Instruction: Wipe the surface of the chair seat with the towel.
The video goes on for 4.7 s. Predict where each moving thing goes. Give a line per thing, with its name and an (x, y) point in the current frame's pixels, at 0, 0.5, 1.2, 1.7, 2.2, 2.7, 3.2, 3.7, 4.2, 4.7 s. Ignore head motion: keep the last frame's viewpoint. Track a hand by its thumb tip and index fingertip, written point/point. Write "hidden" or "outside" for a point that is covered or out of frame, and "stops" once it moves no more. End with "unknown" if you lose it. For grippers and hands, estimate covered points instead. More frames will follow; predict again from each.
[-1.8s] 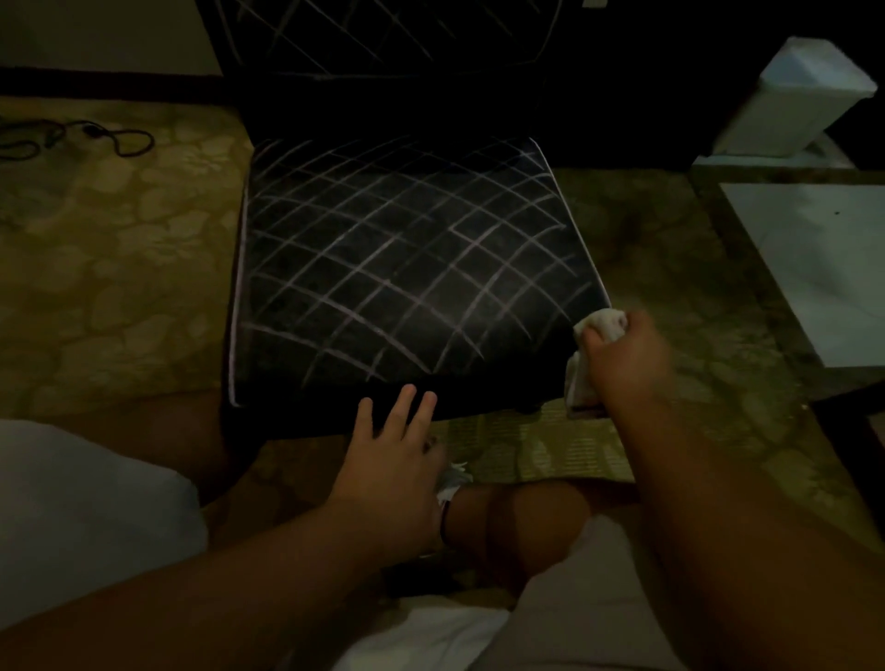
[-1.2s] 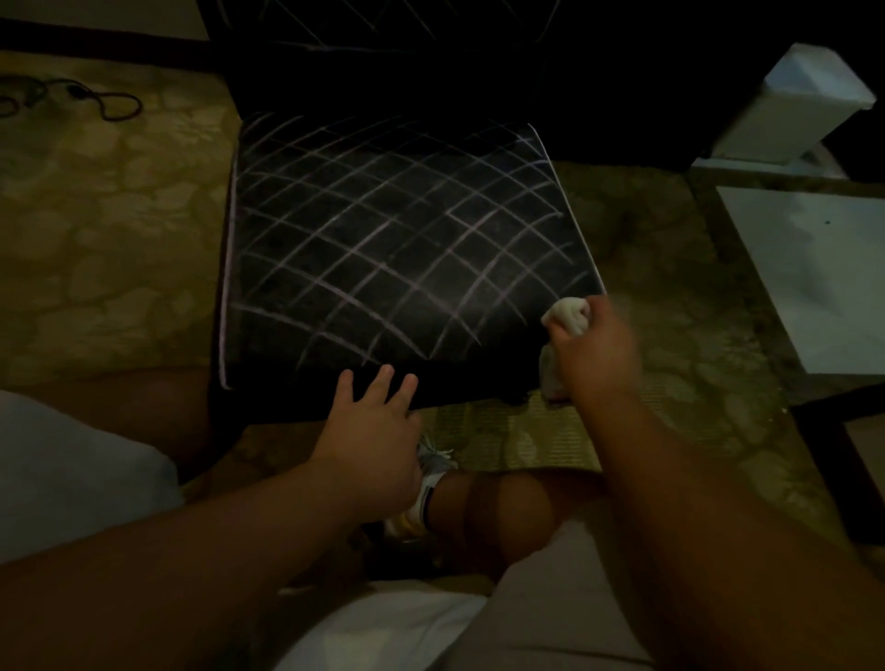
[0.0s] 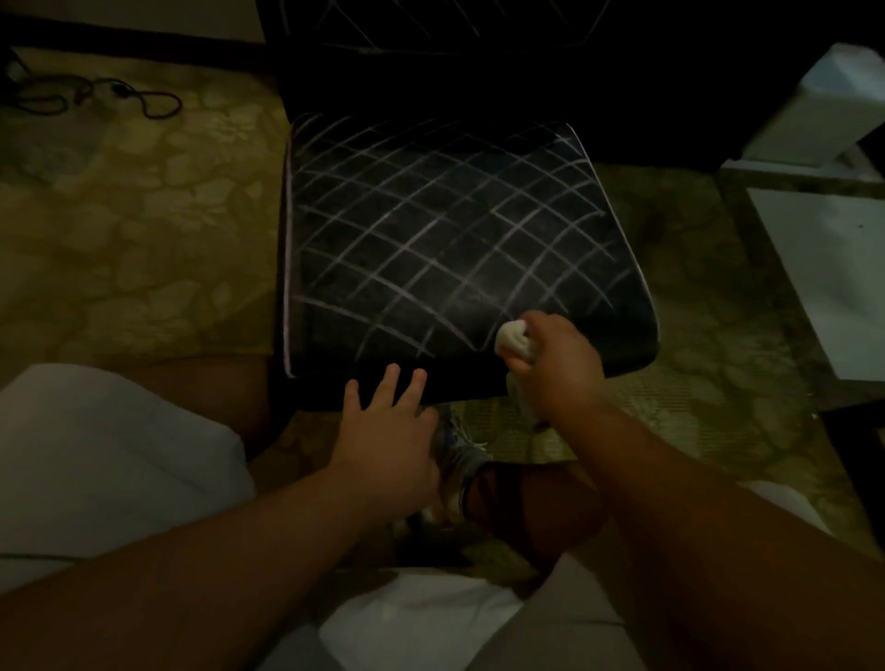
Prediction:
white towel: (516, 353) (491, 360) (533, 334) (534, 352) (567, 379) (505, 372) (487, 364) (459, 362) (449, 354) (438, 347)
black chair with diamond pattern: (459, 238) (447, 240) (443, 239) (469, 254) (485, 269) (476, 265) (467, 262) (466, 261) (460, 259) (456, 254)
left hand: (437, 453)/(436, 401) (427, 442)/(422, 401) (418, 446)/(418, 405) (416, 482)/(425, 433) (412, 493)/(429, 443) (403, 489)/(411, 446) (376, 443)/(390, 396) (380, 465)/(388, 419) (347, 464)/(369, 407) (352, 461)/(375, 419)
right hand: (508, 351)/(516, 324) (481, 351)/(495, 332) (524, 318)/(549, 302) (531, 343)/(543, 328) (565, 372)/(584, 352) (505, 367)/(521, 347) (485, 357)/(501, 340) (455, 357)/(468, 337) (446, 350)/(459, 328) (434, 340)/(449, 324)

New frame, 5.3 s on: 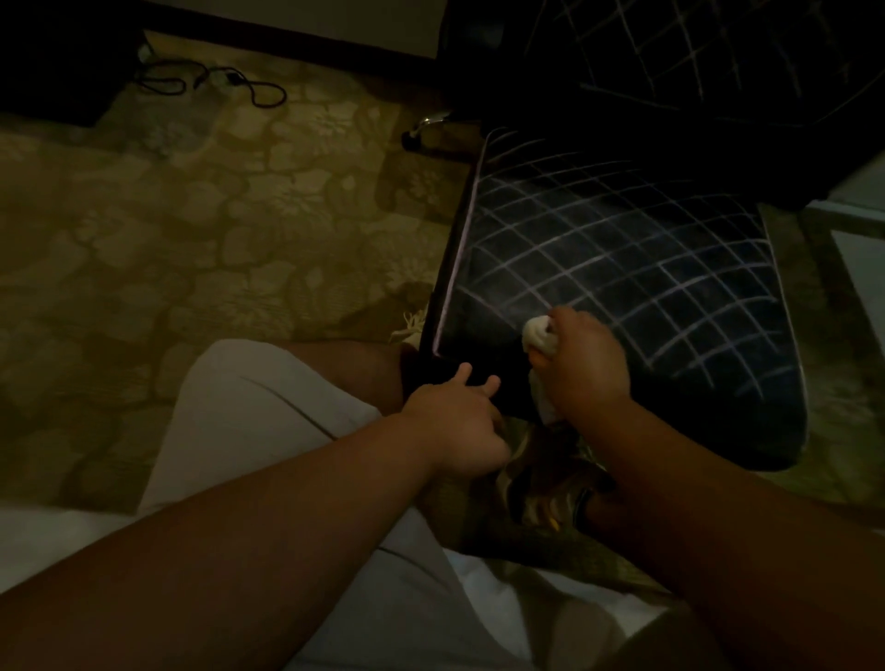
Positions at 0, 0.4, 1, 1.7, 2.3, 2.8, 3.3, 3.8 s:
white towel: (538, 351) (483, 339) (458, 314) (610, 396) (806, 421) (769, 413) (771, 398) (769, 403)
black chair with diamond pattern: (622, 266) (621, 266) (624, 264) (643, 275) (644, 279) (639, 276) stops
left hand: (507, 448)/(508, 423) (503, 441)/(487, 435) (515, 442)/(473, 446) (541, 441)/(547, 395) (614, 455)/(632, 399) (618, 458)/(634, 395) (624, 456)/(634, 392) (627, 456)/(635, 390)
right hand: (532, 349)/(546, 330) (480, 344)/(487, 318) (455, 313)/(460, 292) (607, 403)/(612, 381) (806, 404)/(818, 384) (765, 400)/(778, 383) (774, 381)/(790, 367) (778, 384)/(794, 375)

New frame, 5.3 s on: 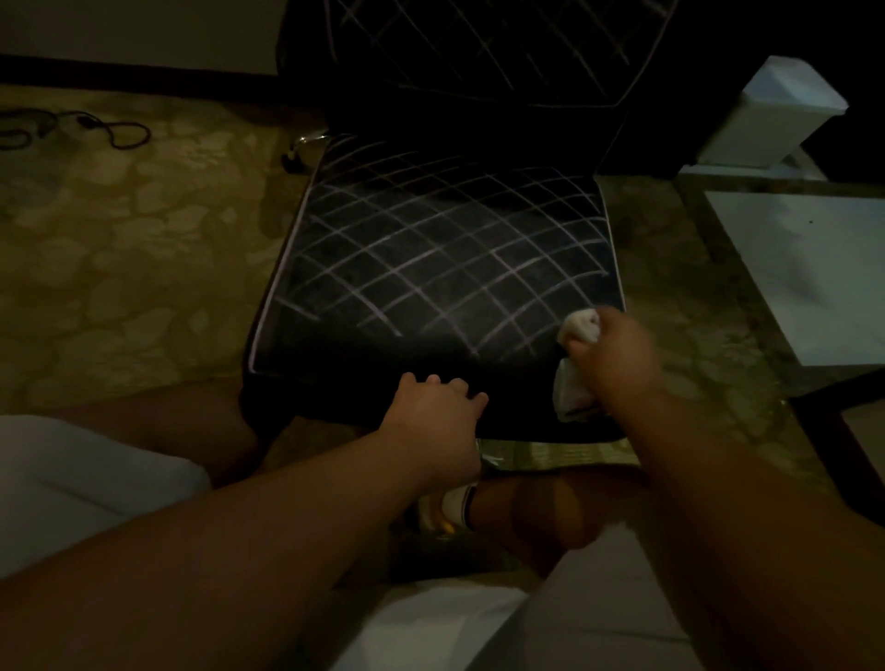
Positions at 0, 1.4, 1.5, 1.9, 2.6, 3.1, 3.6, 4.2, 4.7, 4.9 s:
white towel: (574, 357) (543, 350) (515, 370) (540, 347) (501, 369) (497, 354) (498, 358) (517, 333) (516, 324) (469, 361)
left hand: (479, 448)/(485, 384) (433, 438)/(447, 376) (434, 438)/(445, 375) (433, 437)/(445, 375) (414, 423)/(429, 363) (409, 436)/(423, 368) (401, 445)/(424, 368) (409, 439)/(424, 369) stops
right hand: (569, 339)/(582, 319) (540, 332)/(558, 315) (505, 361)/(514, 335) (534, 333)/(552, 316) (490, 361)/(500, 336) (489, 342)/(501, 318) (485, 344)/(497, 318) (511, 313)/(531, 295) (507, 304)/(525, 285) (455, 351)/(467, 330)

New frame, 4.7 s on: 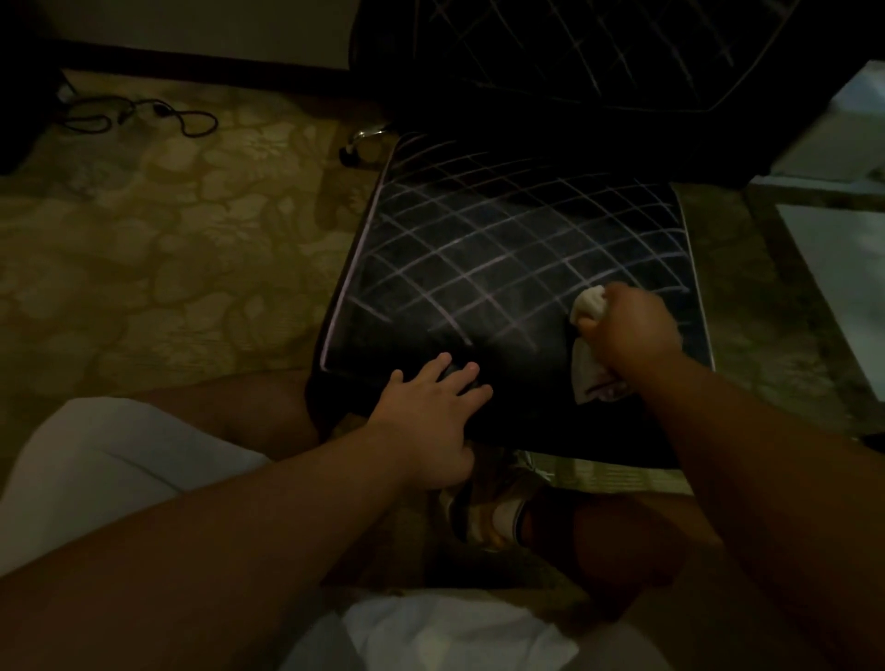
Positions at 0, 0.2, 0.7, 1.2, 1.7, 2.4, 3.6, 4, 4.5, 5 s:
white towel: (588, 339) (538, 375) (531, 367) (513, 365) (513, 366) (538, 325) (468, 359) (473, 327) (445, 337) (447, 320)
black chair with diamond pattern: (527, 268) (526, 269) (528, 267) (524, 265) (520, 263) (515, 261) (513, 260) (508, 258) stops
left hand: (474, 449)/(492, 379) (473, 448)/(491, 377) (474, 446)/(491, 377) (474, 442)/(486, 376) (432, 409)/(441, 356) (422, 415)/(439, 355) stops
right hand: (580, 319)/(600, 299) (525, 363)/(537, 342) (516, 356)/(526, 330) (497, 359)/(512, 341) (500, 360)/(510, 331) (532, 300)/(553, 283) (444, 343)/(460, 321) (454, 308)/(473, 286) (425, 320)/(441, 302) (425, 305)/(444, 289)

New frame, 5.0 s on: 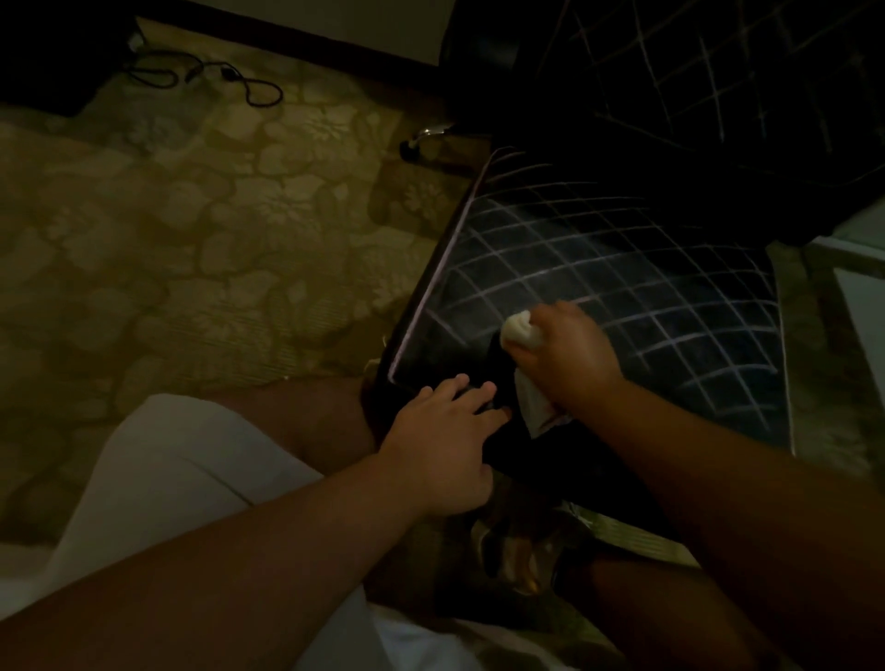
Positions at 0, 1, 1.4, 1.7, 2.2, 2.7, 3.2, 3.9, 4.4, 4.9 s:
white towel: (526, 360) (500, 337) (501, 317) (475, 337) (459, 321) (465, 294) (605, 391) (833, 479) (806, 454) (772, 450)
black chair with diamond pattern: (607, 307) (602, 304) (599, 298) (600, 299) (602, 294) (604, 293) (624, 308) (640, 322) stops
left hand: (493, 459)/(514, 398) (493, 459)/(511, 401) (489, 455)/(510, 392) (492, 455)/(506, 399) (491, 468)/(510, 394) (481, 479)/(508, 396) (525, 457)/(522, 398) (663, 522)/(701, 456) (637, 510)/(675, 465) (638, 505)/(678, 462)
right hand: (506, 341)/(526, 326) (485, 312)/(503, 303) (488, 290)/(513, 278) (457, 322)/(475, 305) (445, 304)/(460, 286) (445, 269)/(467, 256) (583, 385)/(599, 362) (822, 456)/(838, 427) (796, 432)/(808, 416) (760, 429)/(776, 412)

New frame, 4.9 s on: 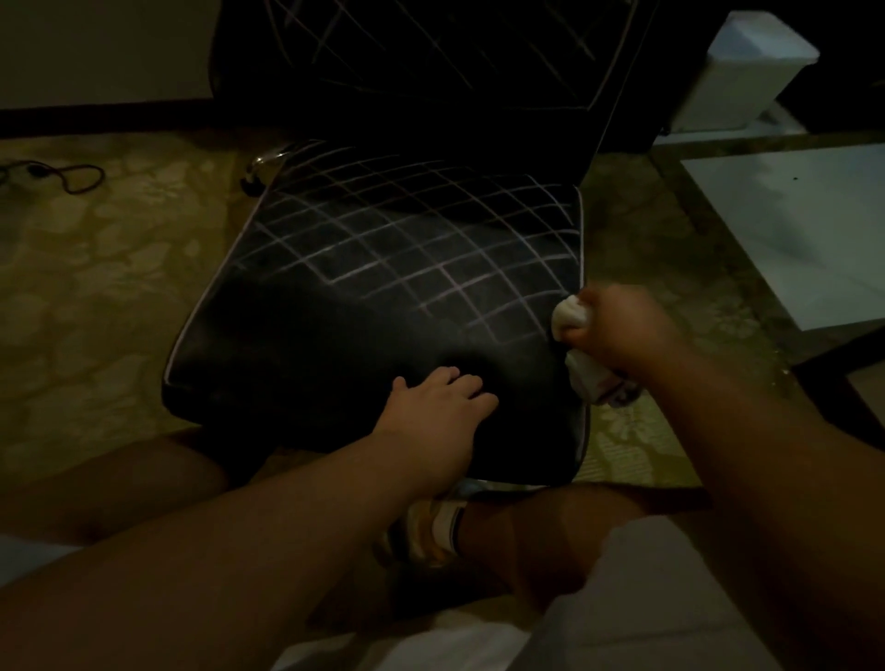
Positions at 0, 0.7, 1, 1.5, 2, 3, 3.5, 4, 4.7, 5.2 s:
white towel: (579, 346) (559, 326) (546, 349) (541, 357) (528, 359) (515, 352) (512, 343) (501, 331) (481, 303) (470, 301)
left hand: (468, 445)/(498, 390) (451, 408)/(474, 356) (452, 407)/(475, 355) (455, 406)/(478, 353) (451, 405)/(477, 353) (396, 402)/(412, 328) (394, 403)/(410, 334) (392, 403)/(410, 334) (403, 399)/(416, 328) (324, 407)/(379, 331)
right hand: (561, 331)/(573, 311) (558, 306)/(571, 295) (541, 329)/(556, 317) (534, 332)/(550, 314) (516, 335)/(531, 314) (502, 329)/(511, 300) (500, 320)/(510, 297) (489, 309)/(497, 288) (479, 289)/(487, 263) (461, 279)/(482, 259)

